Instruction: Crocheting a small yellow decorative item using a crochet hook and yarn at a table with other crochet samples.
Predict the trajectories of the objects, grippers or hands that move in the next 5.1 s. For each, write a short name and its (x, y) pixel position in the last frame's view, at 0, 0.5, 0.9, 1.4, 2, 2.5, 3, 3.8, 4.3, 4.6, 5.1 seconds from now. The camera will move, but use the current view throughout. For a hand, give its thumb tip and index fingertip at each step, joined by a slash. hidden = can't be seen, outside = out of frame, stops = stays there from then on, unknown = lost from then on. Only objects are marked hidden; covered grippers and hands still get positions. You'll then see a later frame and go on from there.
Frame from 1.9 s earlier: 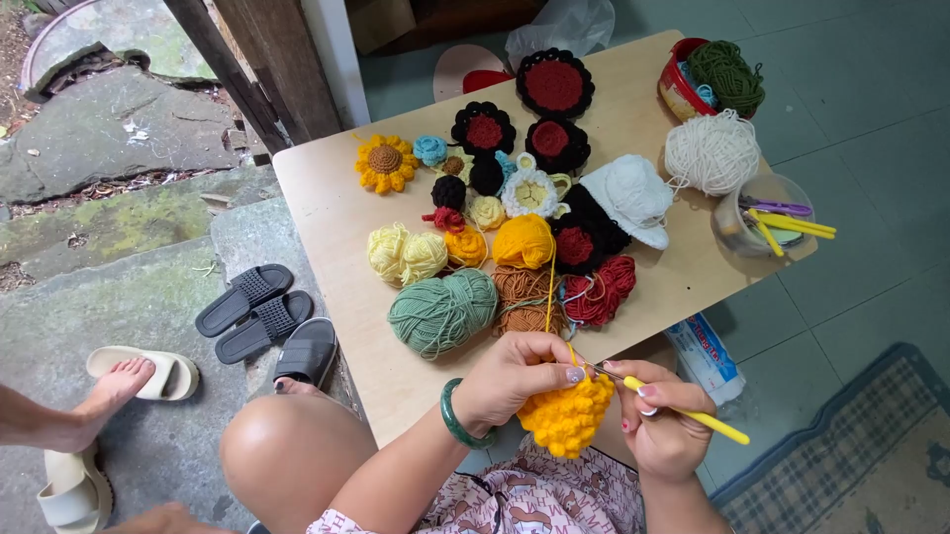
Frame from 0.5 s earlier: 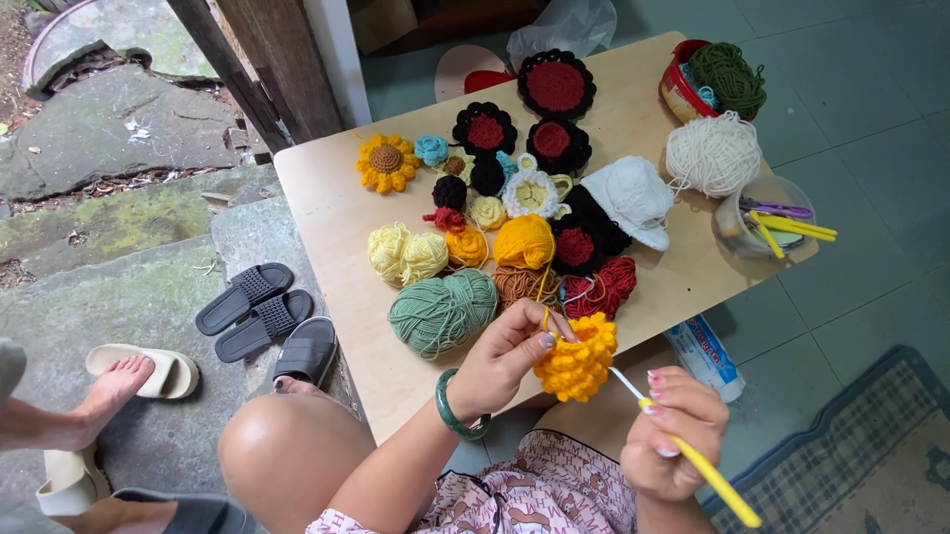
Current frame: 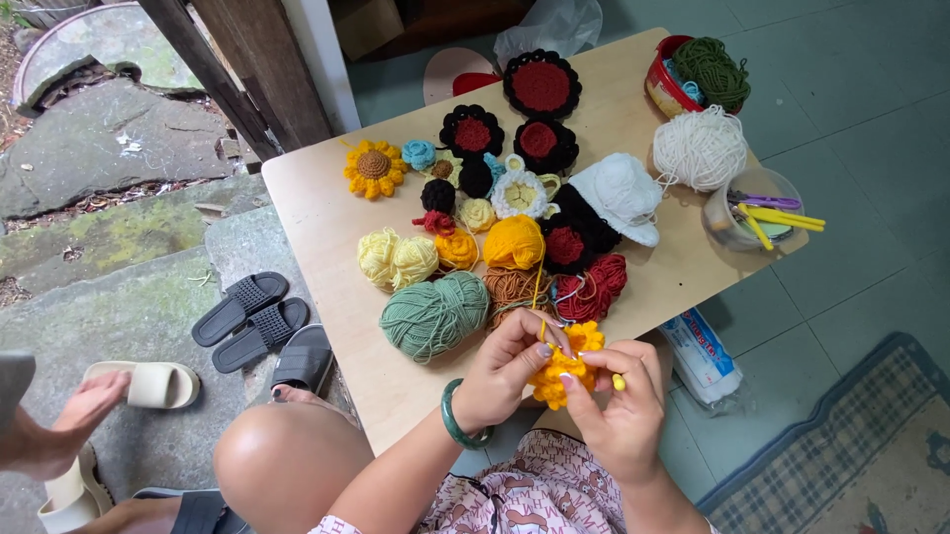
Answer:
yellow crochet piece: (566, 366) (561, 365) (558, 363) (566, 360) (562, 352) (561, 337) (564, 340) (558, 349) (558, 360) stops
yellow-handled crochet hook: (616, 380) (610, 390) (603, 398) (606, 405) (601, 406) (607, 401) (605, 414) (660, 435) (621, 432) (618, 436) (608, 435)
left hand: (548, 346)/(551, 349) (545, 348)/(552, 344) (538, 348)/(542, 348) (543, 353)/(546, 358) (536, 344)/(541, 349) (536, 345)/(539, 353) (536, 348)/(542, 355) (535, 336)/(538, 339) (538, 338)/(537, 334) (538, 339)/(536, 336) (537, 343)/(539, 342)
right hand: (569, 378)/(585, 358) (575, 380)/(585, 371) (565, 383)/(577, 372) (561, 390)/(583, 372) (569, 381)/(585, 373) (575, 369)/(579, 361) (576, 374)/(578, 371) (671, 432)/(626, 410) (592, 412)/(601, 396) (590, 418)/(597, 403) (581, 422)/(588, 405)

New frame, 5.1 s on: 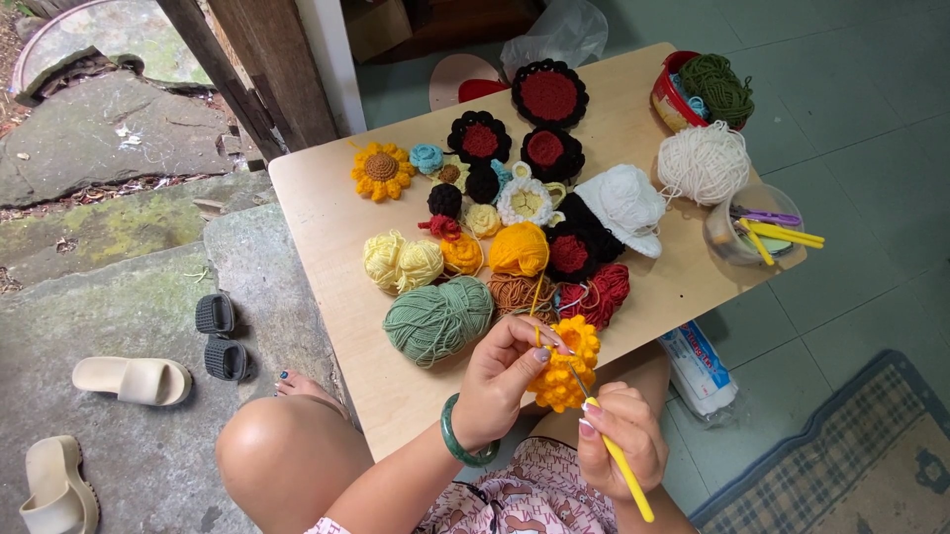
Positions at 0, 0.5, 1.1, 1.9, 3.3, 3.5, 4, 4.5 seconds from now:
yellow crochet piece: (566, 365) (561, 355) (559, 348) (566, 373) (569, 370) (575, 389) (590, 373) (570, 391)
yellow-handled crochet hook: (612, 444) (606, 444) (610, 444) (599, 436) (614, 438) (615, 438) (622, 445) (629, 426)
left hand: (543, 349)/(545, 348) (540, 350)/(543, 353) (540, 352)/(550, 361) (553, 354)/(552, 352) (561, 366)/(567, 356) (573, 383)/(578, 349) (588, 404)/(588, 350) (578, 393)/(580, 327)
right hand: (585, 429)/(592, 412) (579, 427)/(586, 409) (582, 427)/(590, 411) (577, 417)/(581, 399) (592, 415)/(594, 397) (597, 420)/(596, 403) stops

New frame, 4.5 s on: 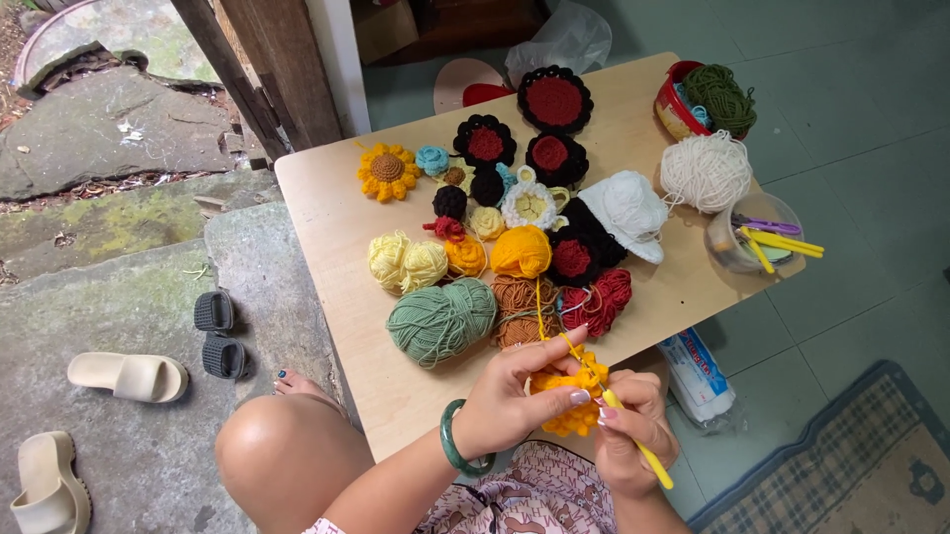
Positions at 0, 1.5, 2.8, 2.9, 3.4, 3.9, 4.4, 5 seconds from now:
yellow crochet piece: (573, 395) (548, 418) (553, 421) (564, 392) (565, 419) (545, 426) (548, 424) (559, 392)
yellow-handled crochet hook: (631, 430) (657, 435) (647, 416) (652, 435) (631, 450) (657, 445) (665, 419) (624, 434)
left hand: (581, 397)/(584, 331) (543, 407)/(586, 358) (575, 418)/(594, 375) (577, 407)/(600, 376) (571, 415)/(586, 348) (560, 409)/(588, 364) (563, 407)/(590, 370) (568, 401)/(594, 367)
right hand: (605, 421)/(602, 416) (640, 445)/(620, 439) (629, 416)/(611, 410) (626, 425)/(613, 410) (623, 462)/(601, 448) (640, 453)/(620, 447) (651, 419)/(632, 414) (590, 415)/(604, 408)

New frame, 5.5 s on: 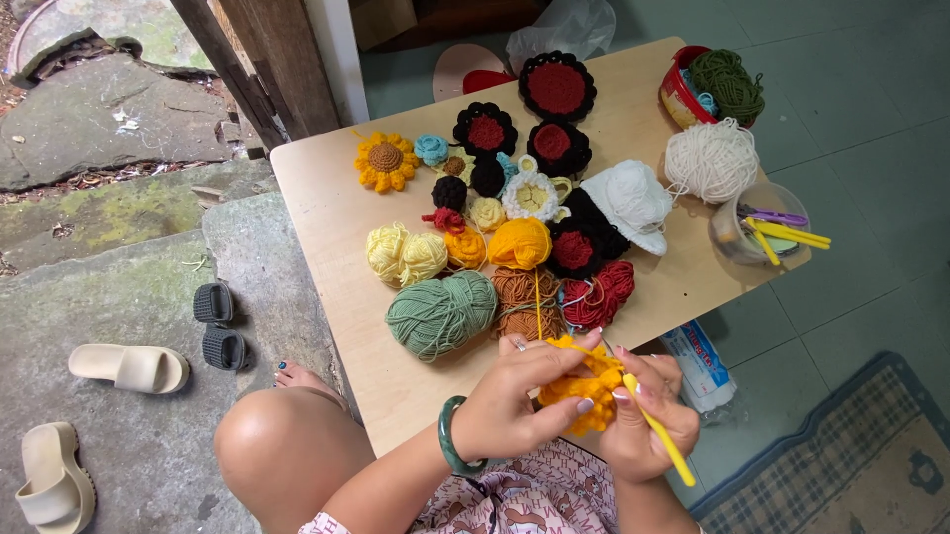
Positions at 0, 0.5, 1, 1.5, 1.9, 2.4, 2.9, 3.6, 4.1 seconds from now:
yellow crochet piece: (582, 390) (576, 388) (562, 363) (559, 361) (558, 357) (558, 351) (561, 358) (558, 356) (558, 346)
yellow-handled crochet hook: (650, 418) (661, 400) (668, 403) (656, 432) (640, 437) (629, 431) (650, 437) (645, 432) (633, 431)
left hand: (584, 405)/(596, 337) (572, 387)/(580, 318) (546, 380)/(578, 326) (544, 382)/(577, 330) (544, 376)/(574, 335) (546, 383)/(576, 349) (543, 377)/(563, 357) (546, 374)/(569, 356) (543, 375)/(561, 357)
right hand: (619, 389)/(630, 379) (628, 396)/(639, 398) (635, 403)/(635, 412) (615, 410)/(611, 423) (600, 410)/(597, 420) (602, 405)/(590, 418) (608, 415)/(604, 421) (600, 412)/(598, 416) (592, 405)/(589, 408)

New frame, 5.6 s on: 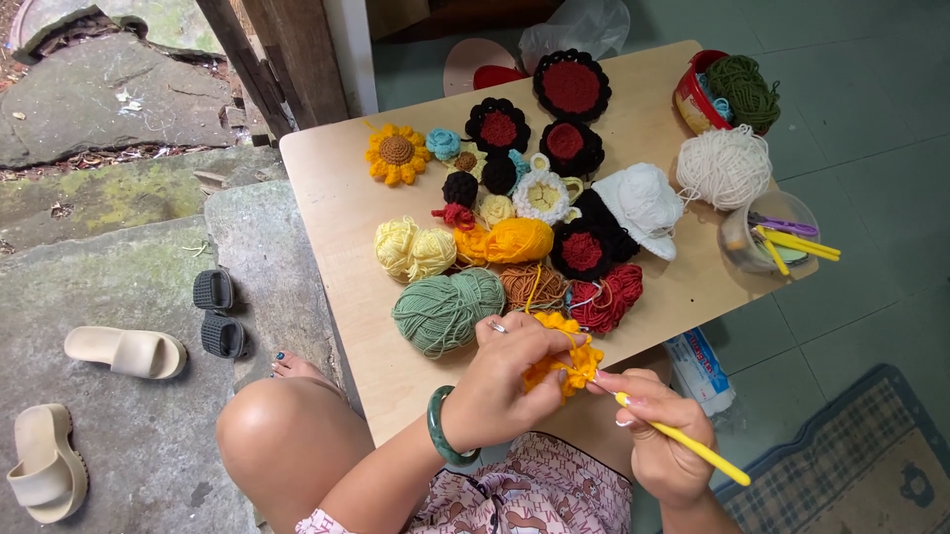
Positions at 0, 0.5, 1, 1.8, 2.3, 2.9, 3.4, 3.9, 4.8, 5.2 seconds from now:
yellow crochet piece: (568, 357) (566, 370) (568, 410) (569, 414) (558, 425) (548, 413) (567, 397) (557, 424) (558, 401) (582, 409)
yellow-handled crochet hook: (668, 429) (664, 445) (678, 434) (656, 445) (640, 455) (675, 436) (642, 436) (646, 449) (641, 414) (665, 421)
left hand: (551, 376)/(576, 353) (562, 393)/(585, 360) (577, 411)/(586, 382) (588, 408)/(595, 374) (565, 409)/(600, 368) (552, 403)/(588, 373) (577, 401)/(594, 353) (575, 411)/(592, 361) (568, 394)/(591, 361) (583, 408)/(600, 348)
right hand: (629, 416)/(623, 407) (622, 426)/(623, 430) (641, 427)/(640, 428) (619, 419)/(616, 419) (588, 437)/(602, 437) (645, 429)/(634, 441) (611, 410)/(601, 414) (617, 451)/(608, 443) (605, 403)/(600, 406) (641, 425)/(636, 425)

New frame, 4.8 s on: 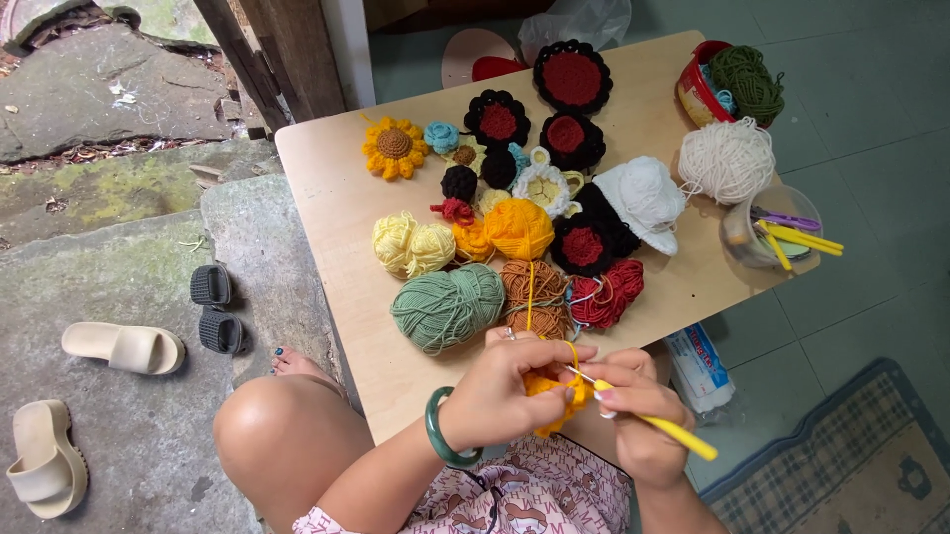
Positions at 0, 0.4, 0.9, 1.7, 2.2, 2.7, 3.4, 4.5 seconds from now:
yellow crochet piece: (558, 399) (583, 408) (554, 401) (553, 394) (560, 353) (560, 357) (554, 393) (548, 394)
yellow-handled crochet hook: (643, 412) (666, 419) (658, 392) (660, 387) (639, 431) (623, 441) (619, 443) (655, 453)
left hand: (569, 392)/(592, 359) (584, 407)/(602, 346) (548, 399)/(589, 355) (541, 382)/(580, 354) (551, 372)/(580, 341) (566, 377)/(579, 332) (558, 383)/(573, 353) (544, 387)/(564, 364)
right hand: (606, 401)/(601, 404) (642, 423)/(637, 424) (640, 403)/(634, 408) (635, 393)/(624, 402) (609, 398)/(589, 407) (620, 408)/(583, 405) (574, 418)/(581, 414) (621, 438)/(609, 430)

